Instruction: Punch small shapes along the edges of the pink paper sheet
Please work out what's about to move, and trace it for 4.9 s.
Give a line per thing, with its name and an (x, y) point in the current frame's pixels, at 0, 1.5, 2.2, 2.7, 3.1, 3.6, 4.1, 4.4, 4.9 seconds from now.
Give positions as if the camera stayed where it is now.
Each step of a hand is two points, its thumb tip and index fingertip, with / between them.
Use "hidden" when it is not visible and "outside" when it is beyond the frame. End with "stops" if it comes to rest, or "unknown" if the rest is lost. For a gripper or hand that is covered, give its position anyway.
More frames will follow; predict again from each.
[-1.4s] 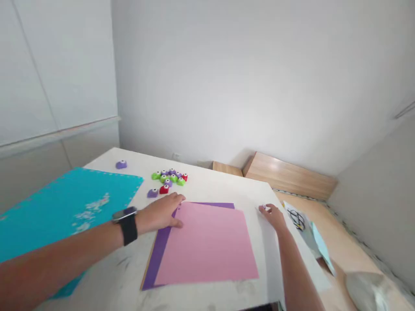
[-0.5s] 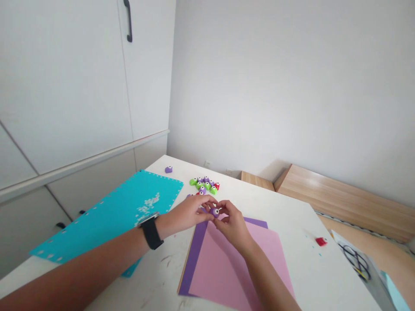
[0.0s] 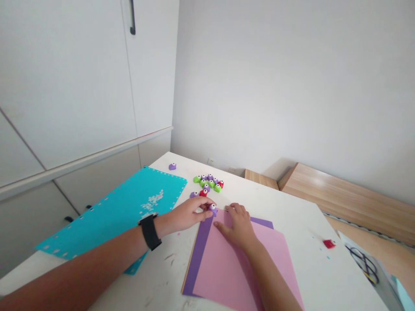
pink paper sheet: (243, 261) (243, 261) (246, 265) (248, 270) (248, 270) (249, 270) (249, 270) (249, 270) (253, 266)
purple craft punch: (213, 209) (205, 226) (206, 222) (207, 221) (208, 222) (209, 222) (210, 221) (210, 222) (215, 220)
left hand: (214, 212)/(216, 206) (211, 236)/(211, 226) (208, 231)/(209, 223) (208, 231)/(210, 222) (209, 231)/(210, 221) (210, 230)/(211, 220) (211, 230)/(212, 220) (211, 231)/(213, 220) (216, 230)/(217, 218)
right hand: (218, 223)/(225, 209) (216, 223)/(230, 216) (217, 226)/(231, 223) (229, 219)/(232, 226) (229, 220)/(232, 227) (229, 220)/(231, 226) (229, 220)/(232, 226) (230, 219)/(231, 226) (234, 215)/(234, 222)

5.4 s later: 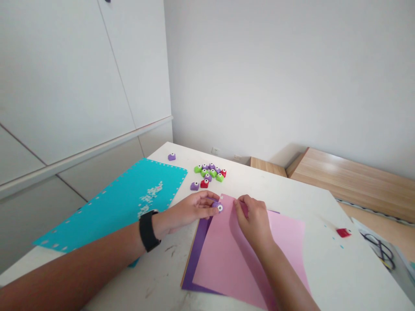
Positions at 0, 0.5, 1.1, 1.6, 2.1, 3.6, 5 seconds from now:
purple craft punch: (218, 207) (213, 219) (211, 215) (215, 213) (216, 211) (217, 211) (201, 187)
left hand: (219, 211)/(221, 201) (221, 220)/(221, 212) (216, 228)/(215, 211) (219, 223)/(220, 211) (220, 223)/(222, 214) (222, 218)/(223, 212) (206, 180)/(206, 186)
right hand: (238, 202)/(237, 206) (235, 203)/(234, 207) (232, 207)/(231, 208) (229, 209)/(225, 210) (228, 209)/(224, 210) (230, 207)/(225, 208) (233, 204)/(230, 205)

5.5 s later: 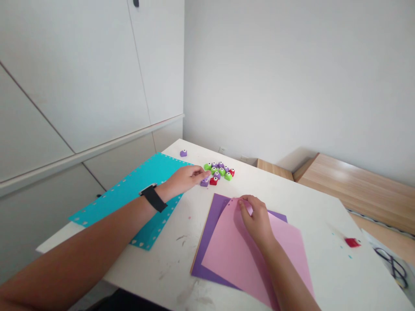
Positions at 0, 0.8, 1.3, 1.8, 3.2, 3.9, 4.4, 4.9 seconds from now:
pink paper sheet: (258, 251) (259, 250) (259, 251) (259, 251) (261, 251) (262, 258) stops
purple craft punch: (208, 187) (202, 193) (195, 182) (199, 173) (204, 176) stops
red craft punch: (353, 243) (353, 243) (353, 243) (353, 243) hidden (240, 205) (233, 206) (232, 207)
left hand: (210, 174)/(204, 180) (208, 203)/(207, 197) (200, 189)/(200, 186) (207, 172)/(202, 172) (232, 213)/(232, 198) (235, 214)/(238, 201) (232, 212)/(235, 202) (233, 214)/(234, 205)
right hand: (243, 202)/(240, 202) (245, 200)/(240, 202) (245, 200)/(240, 202) (244, 201)/(239, 202) (345, 234)/(348, 234) (235, 206)/(237, 204) (234, 209)/(233, 201) (238, 211)/(240, 197)

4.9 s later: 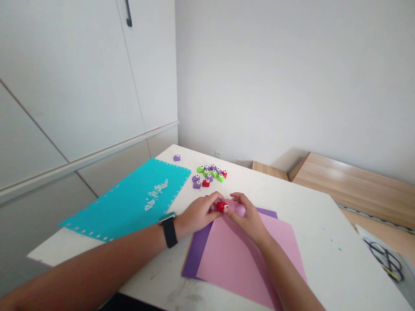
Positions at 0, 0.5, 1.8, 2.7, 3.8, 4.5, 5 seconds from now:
pink paper sheet: (250, 252) (253, 248) (254, 248) (256, 247) stops
right hand: (227, 209)/(230, 197) (240, 200)/(238, 205) (238, 200)/(237, 206) (239, 199)/(238, 204) stops

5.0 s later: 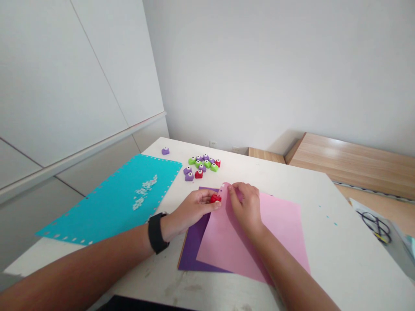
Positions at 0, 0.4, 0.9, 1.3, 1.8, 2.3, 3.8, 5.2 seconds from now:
pink paper sheet: (254, 232) (254, 232) (251, 232) (251, 233) (253, 236) (252, 234) (244, 221) (244, 221)
red craft punch: (215, 199) (216, 197) (212, 197) (199, 182) (204, 177) (208, 179) (205, 181) hidden
left hand: (222, 204)/(222, 200) (222, 204)/(223, 198) (217, 192)/(217, 193) (202, 172)/(204, 180) (209, 181)/(207, 177) (211, 183)/(211, 180) (194, 180)/(191, 162) (213, 144)/(212, 144)
right hand: (232, 188)/(230, 192) (233, 188)/(231, 192) (235, 186)/(233, 190) (237, 187)/(233, 190) (230, 190)/(228, 192) (229, 194)/(228, 191) (217, 188)/(227, 167) (200, 175)/(210, 147)

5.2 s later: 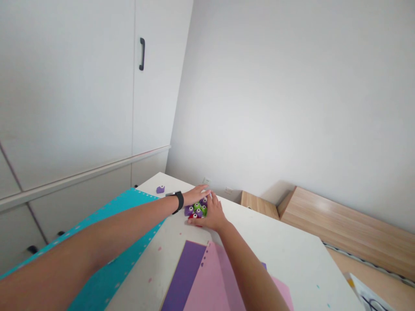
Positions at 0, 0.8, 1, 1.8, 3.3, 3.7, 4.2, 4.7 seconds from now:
pink paper sheet: (230, 289) (230, 289) (230, 289) (230, 289) outside outside outside outside
bunch of colorful craft punches: (198, 208) (195, 208) (197, 208) (259, 230) (298, 286) stops
left hand: (211, 191)/(210, 189) (203, 196)/(204, 198) unknown
right hand: (192, 223)/(208, 192) (188, 217)/(200, 192) (190, 217)/(202, 192) (252, 236)/(257, 215) outside/(313, 305) outside/(309, 301) (318, 282)/(312, 273) (301, 255)/(304, 260)

